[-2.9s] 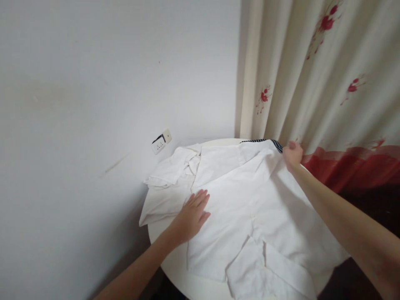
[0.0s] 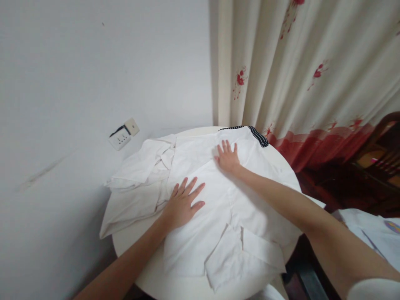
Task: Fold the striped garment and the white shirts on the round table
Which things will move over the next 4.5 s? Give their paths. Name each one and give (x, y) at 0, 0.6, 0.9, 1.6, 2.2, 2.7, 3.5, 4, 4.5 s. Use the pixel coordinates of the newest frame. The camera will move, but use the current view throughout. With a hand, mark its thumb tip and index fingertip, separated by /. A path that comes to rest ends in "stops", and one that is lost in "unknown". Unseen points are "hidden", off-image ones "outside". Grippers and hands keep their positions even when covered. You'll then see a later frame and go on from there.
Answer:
left hand: (200, 201)/(203, 184) (196, 198)/(195, 184) (204, 211)/(210, 194) (168, 186)/(172, 184) (212, 196)/(215, 182) (214, 209)/(222, 194) (206, 193)/(207, 181) stops
right hand: (216, 157)/(218, 146) (231, 154)/(230, 146) (233, 154)/(233, 146) (233, 151)/(233, 144) (218, 162)/(217, 152) (233, 152)/(233, 145) (285, 182)/(279, 179) (312, 206)/(302, 198) (324, 192)/(311, 181)

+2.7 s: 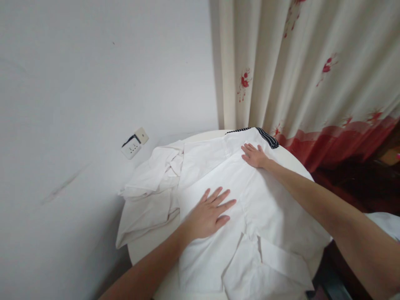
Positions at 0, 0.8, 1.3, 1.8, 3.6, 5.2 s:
white long-sleeved shirt: (244, 208) (244, 212) (244, 209) (244, 210) (251, 216) (241, 202)
left hand: (227, 216)/(234, 200) (217, 199)/(218, 187) (216, 198)/(217, 185) (216, 198)/(217, 186) (228, 197)/(230, 184) (198, 153)/(198, 147)
right hand: (242, 155)/(241, 148) (302, 185)/(293, 182) (336, 212)/(323, 203) (348, 196)/(331, 184) outside (287, 162)/(288, 162)

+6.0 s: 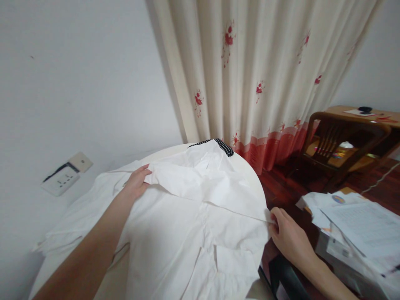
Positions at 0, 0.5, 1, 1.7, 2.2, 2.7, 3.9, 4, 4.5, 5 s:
white long-sleeved shirt: (203, 221) (206, 222) (209, 218) (210, 219) (209, 219) (211, 218) (209, 220) (211, 220) (209, 222) (212, 221)
left hand: (154, 172)/(155, 164) (152, 182)/(153, 170) (157, 176)/(161, 170) (157, 176)/(160, 168) (157, 180)/(156, 178) (159, 184)/(158, 176) (167, 232)/(169, 216) (166, 232)/(168, 216) (151, 234)/(156, 222) (139, 233)/(139, 222)
right hand: (276, 226)/(275, 227) (238, 172)/(237, 173) (240, 174)/(238, 168) (249, 193)/(254, 182) (240, 176)/(237, 170) (237, 176)/(241, 164) (232, 176)/(229, 167) (227, 185)/(224, 175) unknown

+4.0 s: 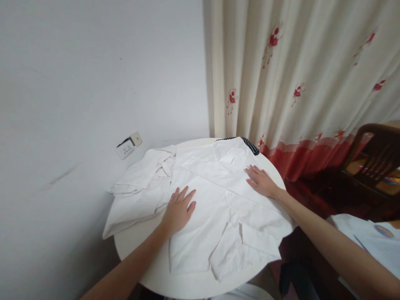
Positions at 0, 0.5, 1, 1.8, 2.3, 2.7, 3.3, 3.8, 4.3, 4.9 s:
white long-sleeved shirt: (230, 204) (228, 204) (230, 205) (223, 209) (223, 209) (223, 210) (221, 209) (220, 210) (223, 212) (223, 212)
left hand: (192, 202)/(194, 191) (181, 200)/(185, 192) (172, 197)/(173, 189) (163, 195)/(163, 184) (192, 206)/(195, 195) (192, 213)/(194, 197) (187, 228)/(192, 207) (187, 258)/(198, 229) outside/(229, 248) outside/(221, 260)

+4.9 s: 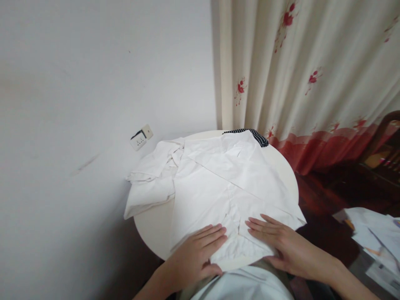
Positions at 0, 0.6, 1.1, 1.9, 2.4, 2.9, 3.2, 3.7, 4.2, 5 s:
white long-sleeved shirt: (231, 198) (231, 190) (231, 185) (230, 184) (227, 185) (227, 192) (228, 186) (226, 185) stops
left hand: (222, 276)/(231, 240) (211, 229)/(214, 229) (210, 216)/(214, 213) (209, 205)/(211, 200) (186, 241)/(186, 245) (187, 247)/(188, 248) (185, 225)/(182, 235) (181, 222)/(176, 232) (215, 232)/(227, 218) (232, 235)/(234, 208)
right hand: (267, 258)/(245, 231) (262, 217)/(256, 219) (257, 208)/(254, 208) (252, 198)/(249, 195) (286, 221)/(281, 216) (283, 216)/(283, 217) (283, 211)/(283, 213) (288, 209)/(288, 209) (287, 202)/(287, 202) (251, 223)/(247, 198)

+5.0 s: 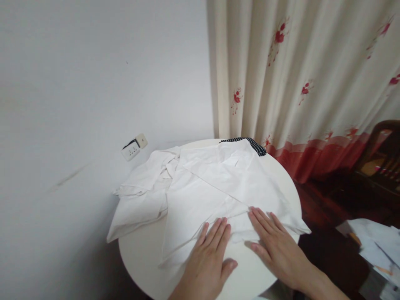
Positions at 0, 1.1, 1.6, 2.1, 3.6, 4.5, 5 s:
white long-sleeved shirt: (225, 197) (223, 199) (225, 202) (226, 227) (227, 199) stops
left hand: (232, 260)/(234, 227) (157, 254)/(184, 243) (154, 259)/(176, 244) (121, 267)/(121, 276) (199, 194)/(202, 187) (228, 207)/(229, 189) (176, 198)/(177, 190)
right hand: (253, 244)/(248, 216) (306, 240)/(281, 224) (312, 241)/(292, 228) (356, 253)/(342, 247) (271, 183)/(276, 189) (231, 202)/(229, 188) (269, 187)/(266, 181)

